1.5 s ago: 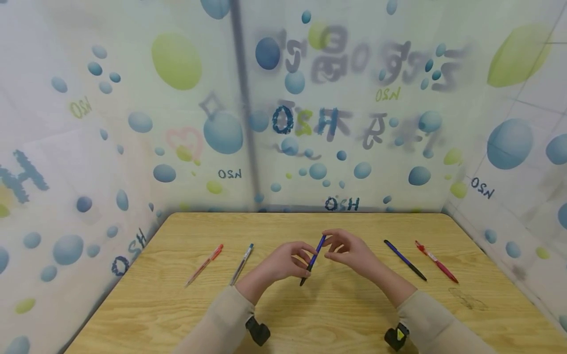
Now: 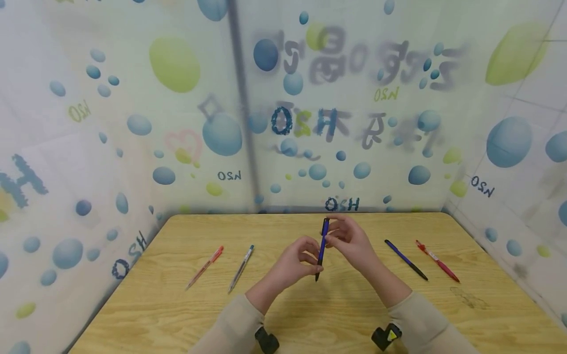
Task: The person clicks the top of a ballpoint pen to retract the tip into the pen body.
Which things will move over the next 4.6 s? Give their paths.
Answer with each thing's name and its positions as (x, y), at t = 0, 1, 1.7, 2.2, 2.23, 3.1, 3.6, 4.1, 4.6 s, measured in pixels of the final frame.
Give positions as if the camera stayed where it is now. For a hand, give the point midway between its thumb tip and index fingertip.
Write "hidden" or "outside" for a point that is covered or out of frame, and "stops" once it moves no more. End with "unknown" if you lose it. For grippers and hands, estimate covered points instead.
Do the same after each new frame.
blue ballpoint pen with black grip: (322, 249) (320, 244) (318, 243) (317, 242) (317, 242) (317, 243) (315, 246) (296, 247) (286, 253)
left hand: (317, 260) (316, 257) (314, 256) (313, 255) (313, 255) (312, 257) (308, 260) (289, 260) (281, 265)
right hand: (322, 227) (318, 225) (317, 222) (318, 222) (318, 222) (318, 222) (322, 222) (327, 232) (333, 248)

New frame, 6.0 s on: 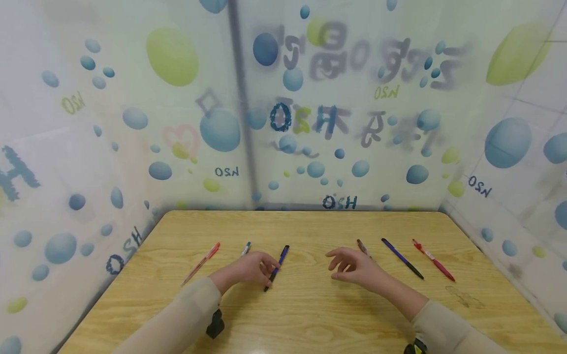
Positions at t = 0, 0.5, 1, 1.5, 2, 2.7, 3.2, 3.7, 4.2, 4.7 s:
blue ballpoint pen with black grip: (277, 267) (277, 268) (277, 268) (285, 251) stops
clear pen with dark red clip: (364, 250) (364, 250) (364, 250) (364, 250) (364, 250) (373, 261) (376, 261) (377, 265) (379, 265) (367, 255)
left hand: (272, 278) (273, 278) (272, 275) (283, 261) (301, 260) (317, 263) (324, 263) (330, 264) (336, 265) (335, 255)
right hand: (325, 265) (330, 264) (345, 257) (356, 258) (361, 257) (362, 268) (365, 269) (365, 270) (367, 269) (355, 258)

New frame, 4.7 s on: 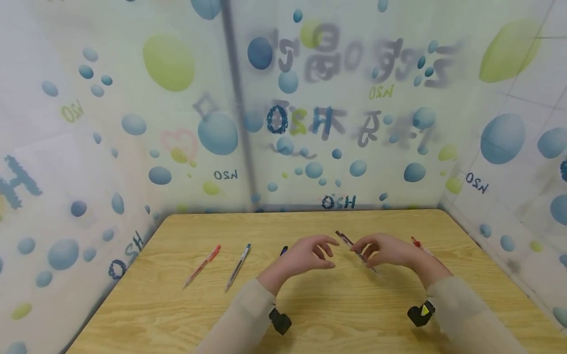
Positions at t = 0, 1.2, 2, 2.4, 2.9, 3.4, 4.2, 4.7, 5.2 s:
clear pen with dark red clip: (357, 253) (334, 249) (324, 244) (320, 245) (319, 248) (320, 248) (319, 246) (324, 250) (338, 247)
left hand: (333, 255) (319, 223) (317, 216) (316, 217) (317, 222) (318, 222) (315, 219) (314, 227) (301, 240)
right hand: (353, 257) (331, 259) (323, 260) (319, 263) (317, 266) (318, 265) (319, 265) (324, 269) (338, 267)

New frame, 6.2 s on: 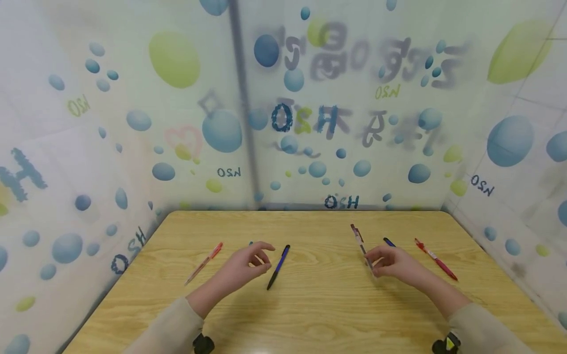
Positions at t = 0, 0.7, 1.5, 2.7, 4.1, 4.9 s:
clear pen with dark red clip: (364, 251) (366, 261) (364, 265) stops
blue ballpoint pen with black grip: (389, 243) (389, 243) (389, 243) (389, 243) (401, 257) (400, 261)
left hand: (270, 258) (264, 260) (269, 259) (303, 251) (336, 258) (337, 259)
right hand: (364, 265) (364, 271) (363, 274) (387, 258) (396, 269) (397, 270)

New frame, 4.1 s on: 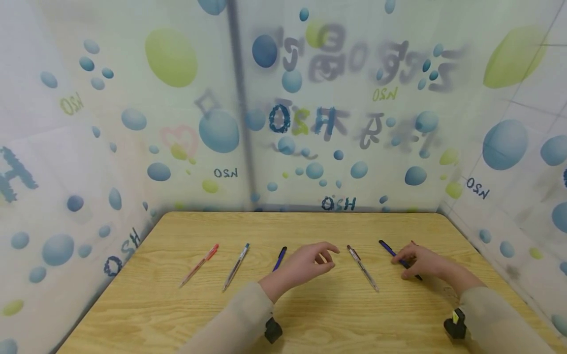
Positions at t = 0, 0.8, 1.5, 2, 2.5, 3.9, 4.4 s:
blue ballpoint pen with black grip: (400, 260) (398, 264) (394, 256) (380, 251) (364, 247) (332, 247) (333, 248)
left hand: (333, 260) (335, 261) (338, 256) (335, 243) (332, 231) (328, 221) (328, 221)
right hand: (392, 271) (394, 272) (390, 264) (376, 260) (358, 257) (326, 259) (326, 259)

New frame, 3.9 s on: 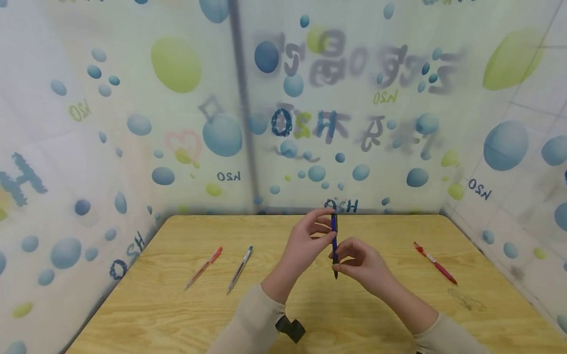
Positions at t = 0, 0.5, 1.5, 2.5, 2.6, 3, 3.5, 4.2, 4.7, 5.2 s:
blue ballpoint pen with black grip: (335, 245) (334, 246) (335, 248) (335, 252) (333, 252) (333, 252) (339, 251) (362, 249) (384, 246) (398, 248)
left hand: (331, 222) (331, 222) (331, 224) (331, 230) (331, 230) (330, 229) (331, 231) (319, 238) (311, 250) (306, 263)
right hand: (329, 260) (329, 260) (329, 261) (329, 265) (329, 266) (326, 269) (333, 266) (358, 261) (382, 257) (395, 259)

